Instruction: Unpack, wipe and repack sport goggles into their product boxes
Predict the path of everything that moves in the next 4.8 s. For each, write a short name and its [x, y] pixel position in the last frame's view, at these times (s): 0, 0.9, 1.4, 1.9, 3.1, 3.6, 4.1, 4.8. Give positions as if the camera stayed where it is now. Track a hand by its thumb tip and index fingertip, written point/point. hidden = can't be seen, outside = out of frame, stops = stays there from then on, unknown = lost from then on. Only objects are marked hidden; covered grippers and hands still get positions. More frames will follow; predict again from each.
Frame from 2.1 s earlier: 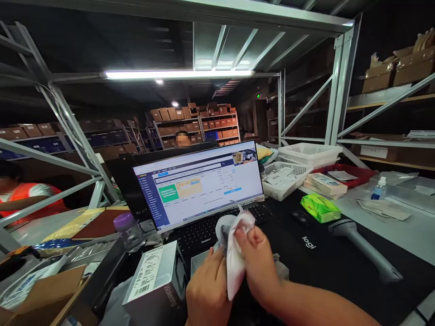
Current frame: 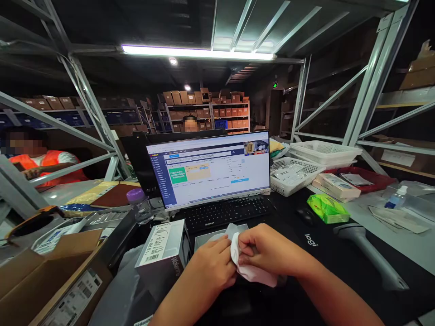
clear-framed sport goggles: [235, 235] [240, 246] [238, 245] [237, 240] [237, 238] [223, 218] [213, 217] [209, 218]
white wiping cloth: [246, 257] [264, 261] [263, 255] [261, 247] [264, 248] [273, 190] [237, 239] [235, 240]
left hand: [236, 259]/[240, 261] [237, 260]/[240, 262] [238, 258]/[242, 256] [238, 259]/[240, 258] [237, 255]/[240, 253] [217, 238]/[220, 235] [213, 236]/[211, 233] [209, 234]/[208, 231]
right hand: [243, 261]/[258, 252] [267, 273]/[281, 243] [264, 261]/[280, 235] [264, 244]/[279, 225] [269, 252]/[282, 229] [289, 176]/[289, 184] [250, 212]/[247, 223] [247, 214]/[245, 222]

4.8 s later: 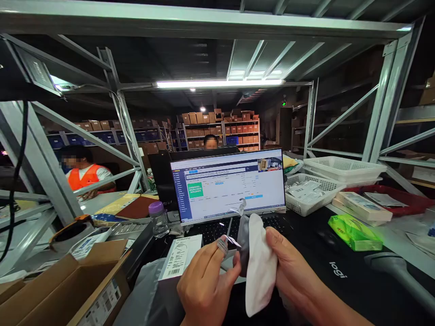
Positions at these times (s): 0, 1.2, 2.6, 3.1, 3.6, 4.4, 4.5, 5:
clear-framed sport goggles: [230, 234] [249, 239] [250, 243] [250, 240] [249, 240] [248, 234] [248, 233] [252, 236]
white wiping cloth: [257, 259] [258, 260] [261, 248] [266, 251] [265, 249] [255, 264] [256, 266] [270, 259]
left hand: [230, 250]/[230, 247] [247, 262]/[251, 254] [255, 266]/[254, 254] [253, 271]/[257, 259] [253, 268]/[259, 257] [242, 260]/[246, 249] [245, 261]/[249, 248] [254, 267]/[256, 256]
right hand: [268, 232]/[265, 241] [267, 243]/[269, 264] [263, 231]/[276, 250] [264, 233]/[284, 248] [272, 223]/[286, 242] [256, 252]/[266, 261] [256, 248]/[270, 262] [267, 236]/[284, 245]

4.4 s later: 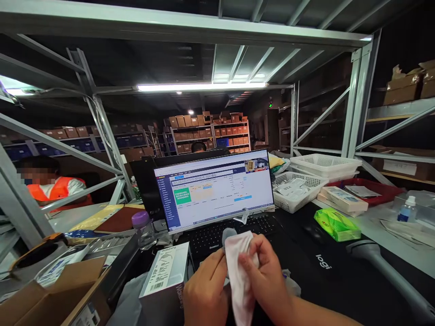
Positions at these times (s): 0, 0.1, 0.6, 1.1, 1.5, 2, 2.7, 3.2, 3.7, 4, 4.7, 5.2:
clear-framed sport goggles: [232, 237] [232, 237] [236, 240] [228, 244] [233, 241] [223, 236] [238, 274] [242, 273] [242, 276] [240, 275] [238, 274] [242, 274]
white wiping cloth: [239, 268] [241, 269] [254, 261] [232, 273] [239, 278] [261, 256] [268, 284] [271, 283] [264, 286] [259, 289] [264, 301] [271, 278]
left hand: [226, 265]/[231, 253] [229, 266]/[233, 252] [238, 271]/[241, 259] [227, 268]/[227, 256] [228, 263]/[234, 246] [214, 262]/[216, 237] [230, 269]/[239, 256] [235, 269]/[242, 257] [235, 270]/[243, 258] [235, 273]/[247, 261] [233, 276]/[244, 278] [235, 271]/[245, 259]
right hand: [240, 255]/[251, 263] [240, 252]/[255, 264] [250, 238]/[268, 245] [231, 264]/[245, 289] [238, 252]/[248, 270] [251, 242]/[269, 247] [266, 296]/[283, 267] [268, 295]/[285, 268] [260, 293]/[278, 271] [255, 289]/[270, 277] [244, 280]/[258, 280] [263, 285]/[279, 261]

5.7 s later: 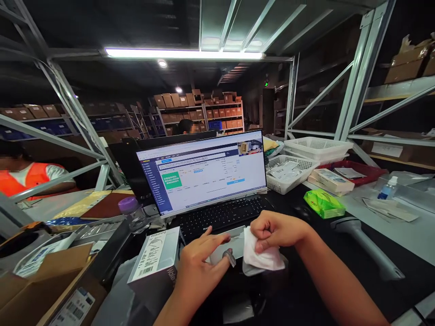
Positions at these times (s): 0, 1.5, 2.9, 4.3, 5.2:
clear-framed sport goggles: [230, 251] [212, 231] [220, 243] [225, 255] [229, 264]
white wiping cloth: [260, 254] [277, 231] [241, 248] [265, 233] [263, 277]
left hand: [222, 248]/[230, 239] [200, 238]/[198, 226] [212, 247]/[211, 237] [214, 246]/[220, 233] [220, 259]/[233, 248]
right hand: [255, 252]/[271, 231] [286, 208]/[306, 211] [243, 233]/[266, 228] [261, 238]/[286, 234] [260, 289]/[275, 257]

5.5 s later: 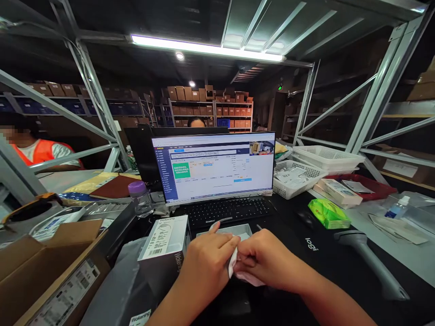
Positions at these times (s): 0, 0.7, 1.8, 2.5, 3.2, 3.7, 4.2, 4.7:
clear-framed sport goggles: [232, 249] [228, 250] [230, 230] [235, 221] [240, 219] [236, 216] [239, 228] [233, 220]
white wiping cloth: [245, 270] [256, 266] [239, 240] [235, 246] [234, 246] [232, 242] [246, 239] [236, 244]
left hand: [232, 251]/[243, 243] [225, 250]/[240, 243] [230, 254]/[233, 231] [238, 248]/[246, 239] [239, 247]/[242, 242] [230, 245]/[234, 233] [238, 245]/[241, 237] [218, 244]/[236, 230]
right hand: [242, 266]/[262, 262] [250, 270]/[273, 259] [234, 252]/[257, 261] [237, 240]/[261, 254] [242, 231]/[265, 245] [245, 223]/[262, 245] [259, 211]/[274, 224] [243, 223]/[262, 244]

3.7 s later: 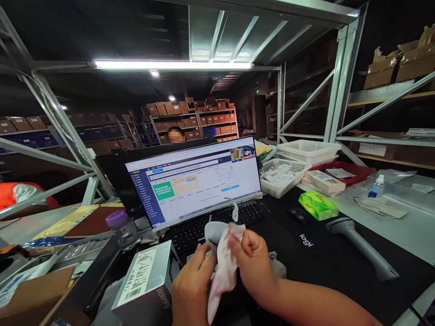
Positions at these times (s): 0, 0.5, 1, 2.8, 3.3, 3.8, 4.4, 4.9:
clear-framed sport goggles: [217, 233] [221, 246] [216, 238] [257, 226] [228, 255] [233, 246] [259, 198] [262, 203]
white wiping cloth: [223, 259] [237, 253] [228, 260] [278, 247] stops
translucent wrapping paper: [226, 259] [226, 259] [226, 259] [226, 259] [226, 259] [226, 259] [231, 256] [232, 249]
left hand: [215, 266]/[218, 251] [222, 266]/[227, 255] [202, 268]/[221, 248] [226, 259]/[218, 248] [205, 253]/[219, 257] [215, 249]/[215, 247] [238, 253]/[245, 247] [245, 261]/[244, 255]
right hand: [226, 240]/[248, 259] [236, 225]/[258, 233] [226, 240]/[248, 258] [266, 211]/[261, 204] [243, 242]/[247, 244] [250, 233]/[249, 232] [281, 189]/[278, 192] [277, 196]/[276, 202]

